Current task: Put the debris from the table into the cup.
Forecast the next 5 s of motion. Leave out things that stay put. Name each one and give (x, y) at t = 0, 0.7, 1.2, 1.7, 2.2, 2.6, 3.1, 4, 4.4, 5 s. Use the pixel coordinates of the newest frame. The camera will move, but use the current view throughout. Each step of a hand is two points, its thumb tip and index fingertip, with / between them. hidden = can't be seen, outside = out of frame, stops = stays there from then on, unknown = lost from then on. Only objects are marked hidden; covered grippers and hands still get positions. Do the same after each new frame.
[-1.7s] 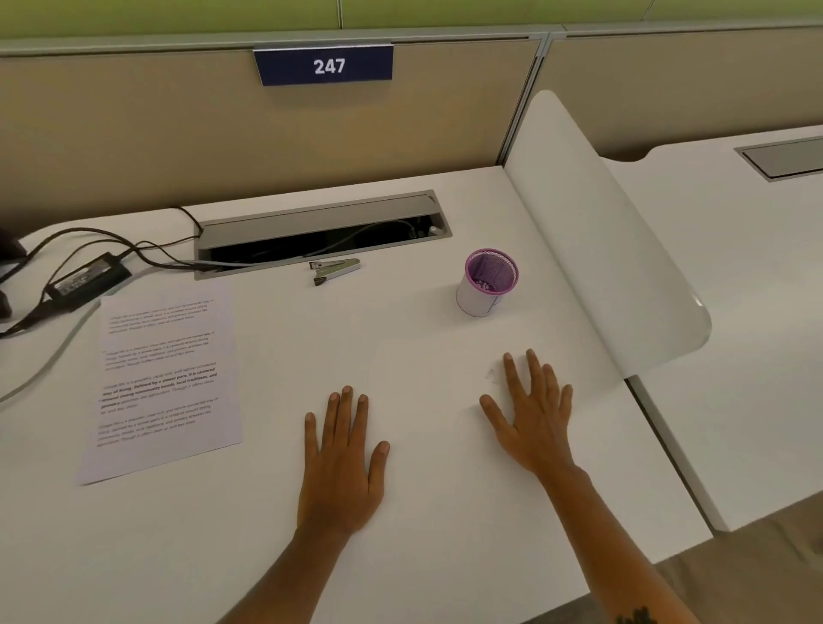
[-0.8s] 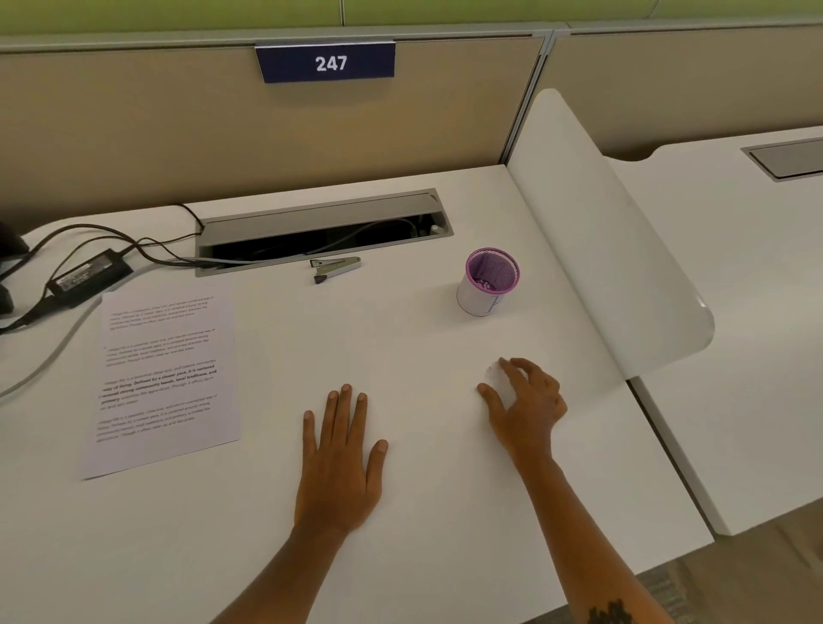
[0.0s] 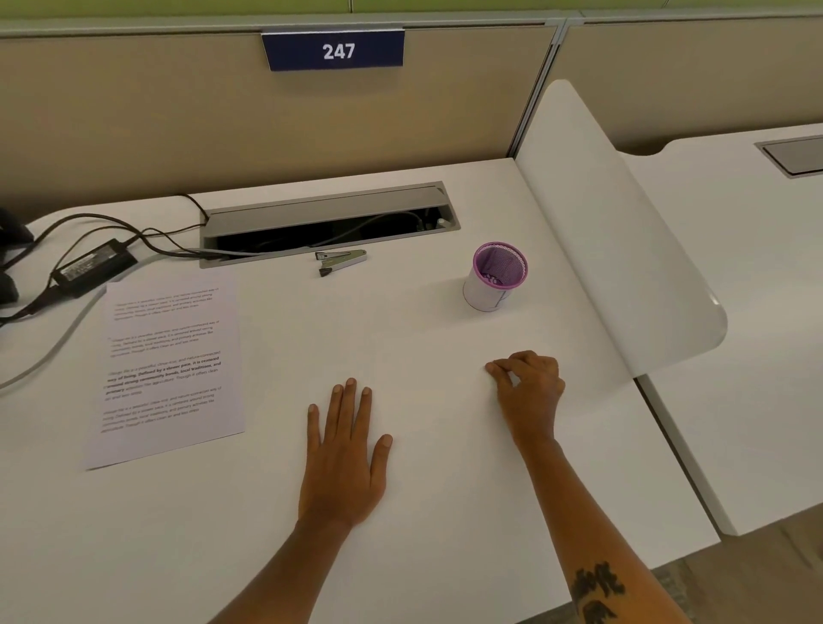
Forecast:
small white paper scrap: (509, 377) (488, 366) (519, 308) (500, 257) hidden hidden hidden hidden hidden hidden
right hand: (493, 369)/(495, 371) (500, 365)/(498, 372) (527, 311)/(538, 336) (508, 257)/(508, 261) (516, 255)/(510, 251) (529, 276)/(529, 275) (500, 391)/(508, 356) (504, 369)/(503, 371) (511, 378)/(507, 376) (521, 377)/(514, 369)

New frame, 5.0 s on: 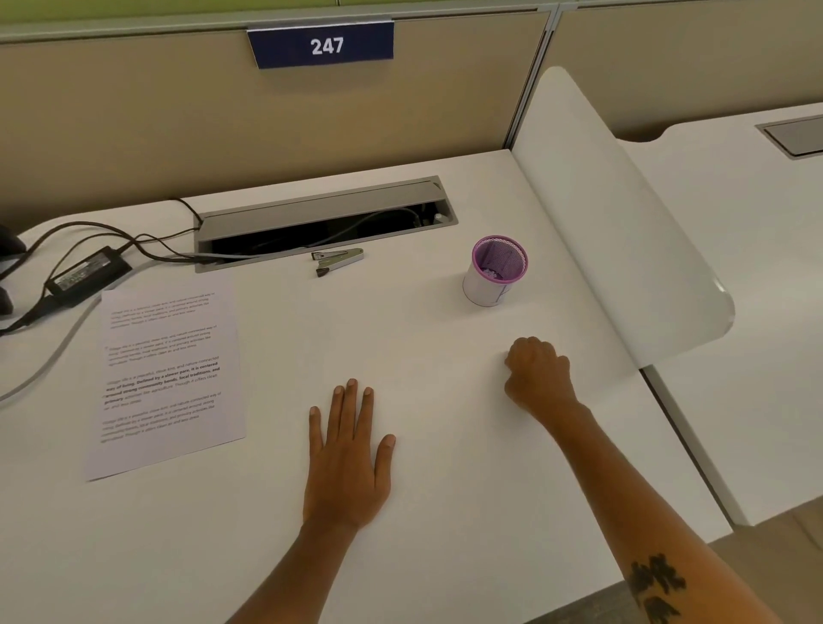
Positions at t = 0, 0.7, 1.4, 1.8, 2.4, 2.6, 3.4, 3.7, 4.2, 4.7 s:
tiny debris bit: hidden hidden hidden hidden (497, 364) (494, 361) (493, 362) (501, 358) (513, 244) hidden
right hand: (524, 372)/(517, 364) (520, 250)/(509, 250) (526, 316)/(524, 315) (494, 398)/(514, 377) (502, 368)/(502, 364) (500, 363)/(500, 362) (512, 376)/(502, 373) (523, 375)/(508, 372) (526, 245)/(519, 254) (522, 256)/(513, 251)

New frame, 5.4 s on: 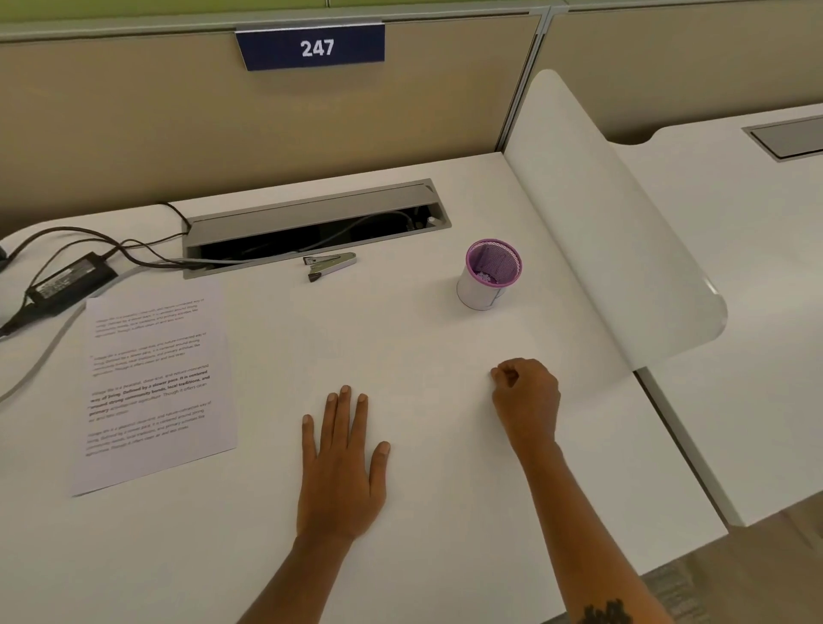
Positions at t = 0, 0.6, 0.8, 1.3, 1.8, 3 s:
tiny debris bit: (492, 371) (489, 369) (489, 369) (508, 335) (529, 299) (500, 252)
right hand: (502, 372)/(498, 375) (501, 379)/(496, 377) (497, 381)/(497, 378) (498, 389)/(495, 372) (537, 305)/(527, 310) (504, 253)/(511, 258)

